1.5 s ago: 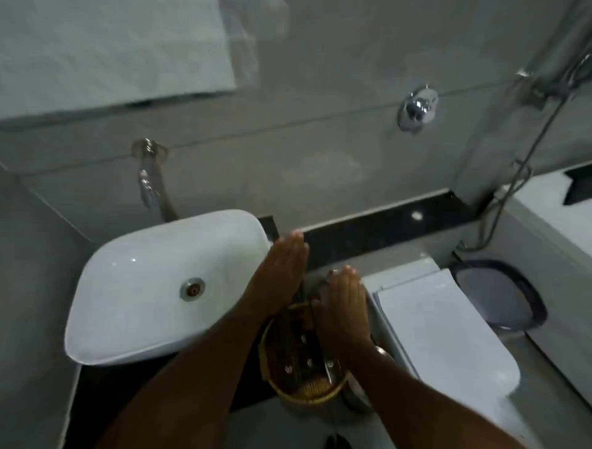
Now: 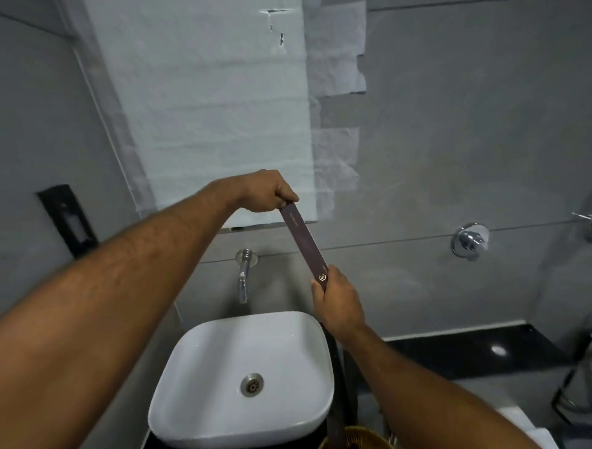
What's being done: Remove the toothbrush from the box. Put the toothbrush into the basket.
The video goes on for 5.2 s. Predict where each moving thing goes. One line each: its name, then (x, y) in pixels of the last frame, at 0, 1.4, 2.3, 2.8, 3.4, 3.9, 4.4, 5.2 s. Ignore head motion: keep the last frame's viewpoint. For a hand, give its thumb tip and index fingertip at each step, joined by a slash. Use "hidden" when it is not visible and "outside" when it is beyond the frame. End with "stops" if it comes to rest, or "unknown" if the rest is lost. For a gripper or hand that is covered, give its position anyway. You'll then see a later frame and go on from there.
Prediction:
long dark brown box: (304, 241) (233, 243) (375, 246) outside outside outside outside hidden
white toothbrush: hidden hidden (314, 305) outside outside outside (375, 414) outside
small red and blue toothpaste tube: hidden (241, 286) (305, 327) outside outside outside (359, 419) (305, 409)
left hand: (277, 201)/(293, 202) (231, 270)/(256, 270) (314, 325)/(323, 330) outside outside outside (371, 419)/(373, 434) (312, 406)/(323, 419)
right hand: (313, 280)/(322, 277) (263, 204)/(256, 192) (417, 273)/(420, 258) outside outside outside (396, 420)/(388, 398) outside

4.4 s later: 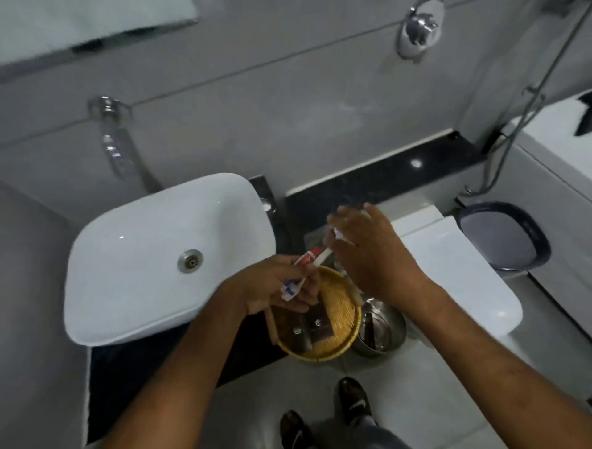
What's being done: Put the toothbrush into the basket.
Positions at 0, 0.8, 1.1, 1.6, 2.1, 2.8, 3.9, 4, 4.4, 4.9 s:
white toothbrush: (319, 260) (321, 291) (325, 284) (323, 285) (324, 284) (317, 274) stops
small red and blue toothpaste tube: (302, 271) (245, 274) (264, 293) (265, 299) (264, 299) (289, 288) (329, 298) (332, 298) (343, 309) (338, 305)
left hand: (315, 268)/(318, 280) (251, 270)/(266, 277) (267, 289)/(284, 297) (268, 295)/(284, 305) (269, 296)/(283, 305) (292, 288)/(303, 304) (324, 285)/(337, 288) (326, 288)/(337, 291) (303, 302)/(280, 281) (295, 329)/(268, 301)
right hand: (341, 259)/(331, 241) (335, 304)/(317, 305) (327, 294)/(323, 298) (326, 308)/(331, 296) (323, 304)/(328, 296) (351, 272)/(346, 266) (333, 323)/(332, 320) (336, 320)/(334, 321) (350, 320)/(347, 323) (342, 322)/(341, 322)

